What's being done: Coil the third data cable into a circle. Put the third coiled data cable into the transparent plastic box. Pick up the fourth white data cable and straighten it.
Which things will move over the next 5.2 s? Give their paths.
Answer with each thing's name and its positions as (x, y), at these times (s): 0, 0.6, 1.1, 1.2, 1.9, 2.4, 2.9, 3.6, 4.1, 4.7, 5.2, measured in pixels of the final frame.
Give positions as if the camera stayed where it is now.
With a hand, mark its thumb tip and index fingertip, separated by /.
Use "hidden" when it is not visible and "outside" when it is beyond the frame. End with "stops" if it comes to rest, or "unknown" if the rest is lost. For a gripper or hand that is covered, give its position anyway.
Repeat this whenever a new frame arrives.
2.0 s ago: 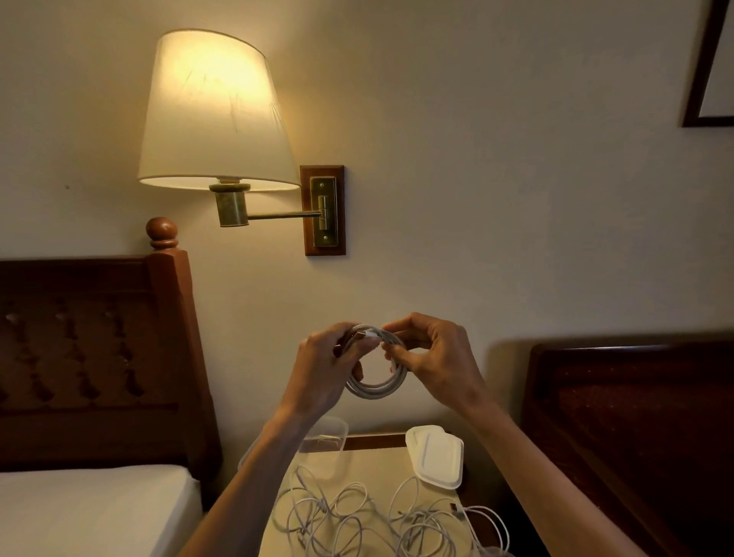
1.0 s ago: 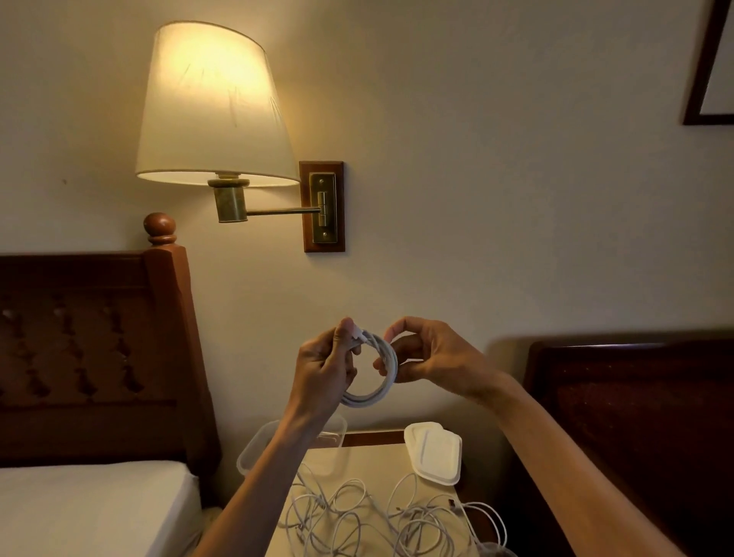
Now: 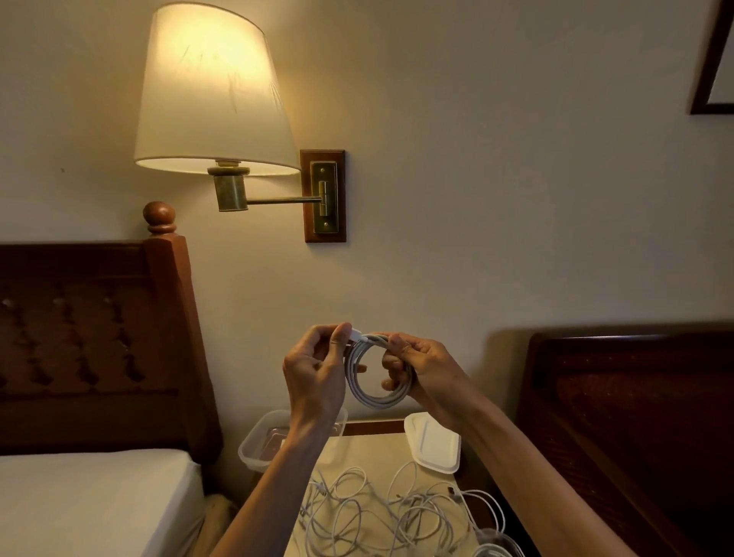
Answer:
white data cable: (378, 371) outside outside outside outside outside stops
white data cable: hidden hidden hidden hidden hidden hidden (400, 454) (341, 364) (363, 376) (332, 328) (340, 318)
left hand: (345, 326)/(349, 329) outside outside outside outside outside (384, 443)/(391, 452) (305, 419)/(314, 407) (358, 367)/(361, 374) (293, 330)/(301, 338) (320, 335)/(324, 360)
right hand: (392, 336)/(365, 339) outside/(413, 543) outside outside outside (437, 544)/(431, 528) (410, 446)/(408, 453) (392, 372)/(384, 373) (382, 393)/(372, 399) (409, 345)/(410, 353) (434, 247)/(429, 263)

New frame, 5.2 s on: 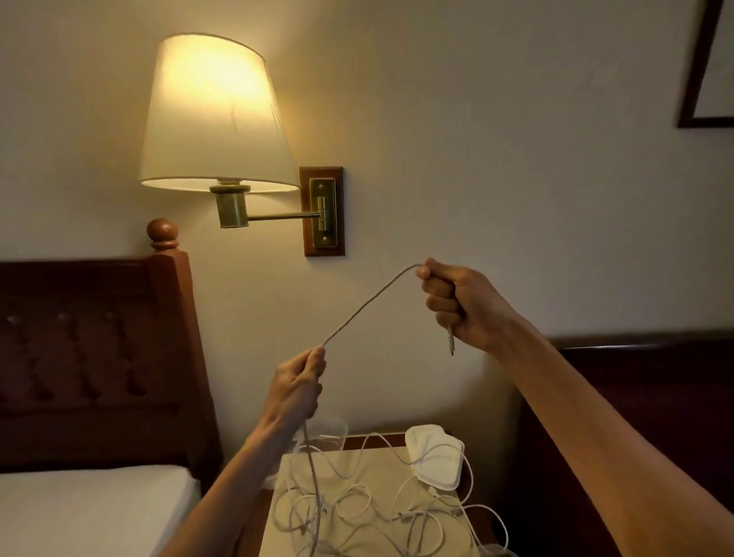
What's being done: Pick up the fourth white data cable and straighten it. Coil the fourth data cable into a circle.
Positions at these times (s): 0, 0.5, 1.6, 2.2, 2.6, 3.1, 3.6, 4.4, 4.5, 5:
white data cable: (338, 331) (326, 305) (336, 350) (362, 363) (329, 327) (359, 360) (384, 345) (392, 292) (400, 289) (390, 319)
left hand: (319, 348)/(323, 372) (319, 275)/(334, 294) (316, 347)/(317, 362) (361, 355)/(355, 375) (296, 314)/(300, 330) (331, 400)/(336, 418) (404, 326)/(390, 353) (334, 349)/(335, 376) (335, 371)/(338, 392) (409, 340)/(395, 356)
right hand: (429, 261)/(424, 276) (426, 308)/(422, 292) (377, 353)/(380, 380) (375, 346)/(379, 374) (405, 345)/(412, 367) (439, 289)/(444, 298) (391, 305)/(377, 332) (428, 260)/(435, 266) (437, 252)/(443, 260) (394, 285)/(381, 314)

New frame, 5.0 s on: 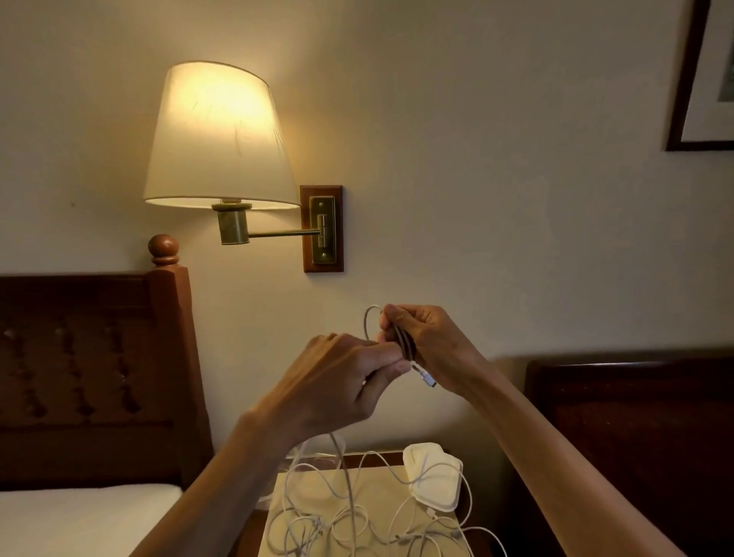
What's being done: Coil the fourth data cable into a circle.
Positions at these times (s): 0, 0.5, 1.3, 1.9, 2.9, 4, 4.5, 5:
white data cable: (388, 339) (381, 355) (402, 321) (386, 352) (375, 360) (402, 351) (375, 348) (384, 332)
left hand: (406, 361)/(393, 376) (370, 316)/(368, 327) (388, 416)/(371, 442) (385, 329)/(363, 334) (362, 318)/(365, 357) (327, 358)/(333, 375) (343, 349)/(350, 343) (379, 352)/(388, 353)
right hand: (391, 305)/(378, 333) (389, 319)/(385, 346) (410, 282)/(404, 301) (377, 323)/(368, 356) (388, 324)/(371, 348) (420, 313)/(422, 330) (395, 321)/(398, 334) (401, 301)/(396, 321)

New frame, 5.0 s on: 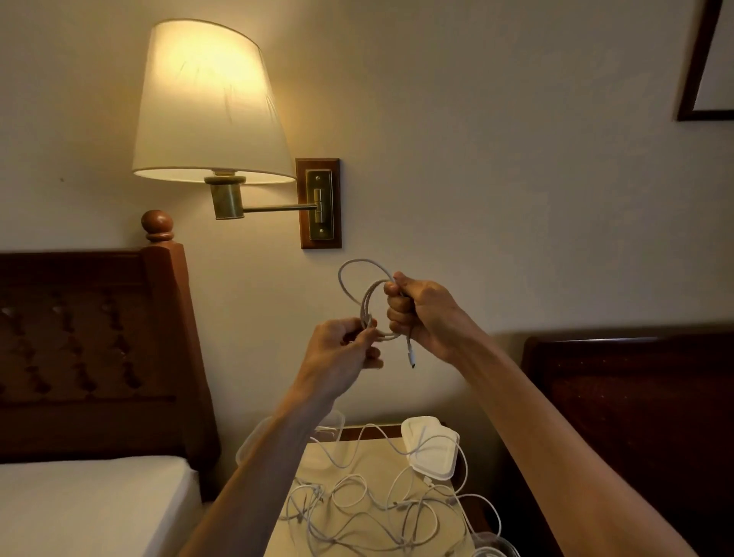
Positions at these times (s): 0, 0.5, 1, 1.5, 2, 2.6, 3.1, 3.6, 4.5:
white data cable: (381, 306) (390, 272) (368, 304) (361, 295) (365, 302) (353, 300) (342, 298) (358, 303) (362, 319)
left hand: (376, 326)/(385, 327) (381, 367)/(391, 388) (334, 261)/(358, 276) (342, 261)/(350, 290) (348, 272)/(360, 298) (329, 271)/(336, 296) (317, 275)/(328, 293) (332, 275)/(342, 296) (338, 295)/(345, 316)
right hand: (398, 275)/(393, 295) (410, 237)/(401, 256) (377, 263)/(379, 288) (387, 280)/(376, 292) (387, 277)/(386, 278) (369, 328)/(378, 304) (354, 379)/(337, 372) (400, 308)/(392, 312) (386, 302)/(365, 302)

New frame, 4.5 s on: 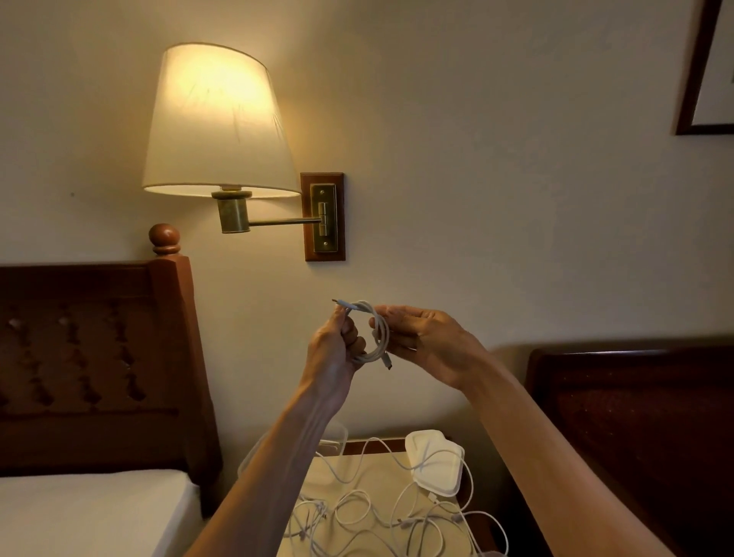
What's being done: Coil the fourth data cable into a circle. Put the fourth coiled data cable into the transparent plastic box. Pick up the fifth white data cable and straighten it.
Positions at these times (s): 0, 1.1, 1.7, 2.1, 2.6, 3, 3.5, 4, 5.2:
white data cable: (367, 333) outside outside outside outside stops
white data cable: (374, 442) (374, 442) (374, 442) (374, 442) (374, 442) (371, 441) (382, 407) (353, 382) (365, 327)
left hand: (343, 309)/(350, 329) outside outside outside (383, 539)/(392, 525) (389, 531)/(391, 535) (375, 403)/(376, 404) (308, 378)/(310, 375) (348, 360)/(355, 379)
right hand: (390, 316)/(370, 315) outside outside outside (408, 470)/(403, 471) (387, 455)/(386, 465) (391, 414)/(386, 417) (431, 365)/(426, 385) (428, 296)/(428, 307)

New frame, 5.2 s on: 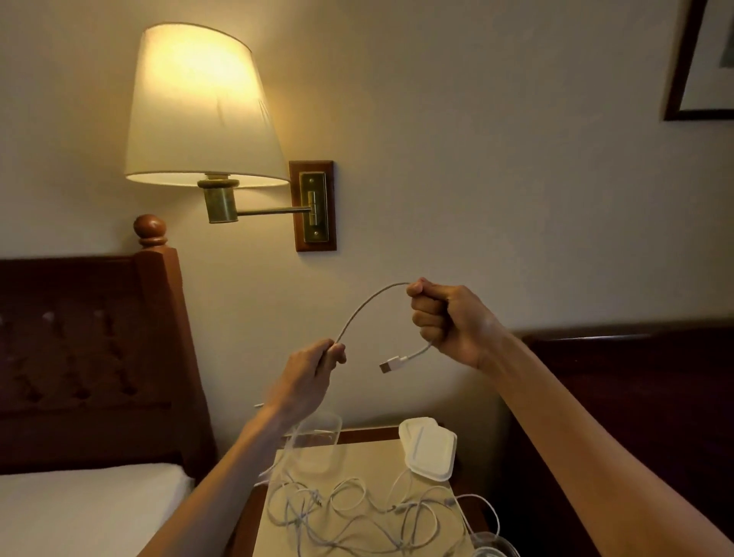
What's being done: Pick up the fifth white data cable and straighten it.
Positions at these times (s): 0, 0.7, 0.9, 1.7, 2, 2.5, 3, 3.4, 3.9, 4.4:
white data cable: (357, 314) (385, 339) (387, 346) (372, 351) (394, 344) (405, 342) (389, 331) (382, 318) (403, 276) (410, 311)
left hand: (341, 347)/(347, 366) (404, 329)/(400, 337) (381, 303)/(376, 312) (365, 309)/(373, 327) (347, 376)/(351, 405) (383, 423)/(363, 444) (385, 292)/(376, 309) (365, 264)/(366, 289) (346, 348)/(349, 368) (404, 353)/(389, 384)
right hand: (420, 281)/(419, 292) (385, 299)/(375, 326) (393, 297)/(373, 329) (395, 308)/(392, 325) (420, 310)/(423, 320) (411, 301)/(405, 315) (392, 288)/(388, 318) (388, 287)/(381, 314) (426, 236)/(427, 250) (394, 276)/(390, 301)

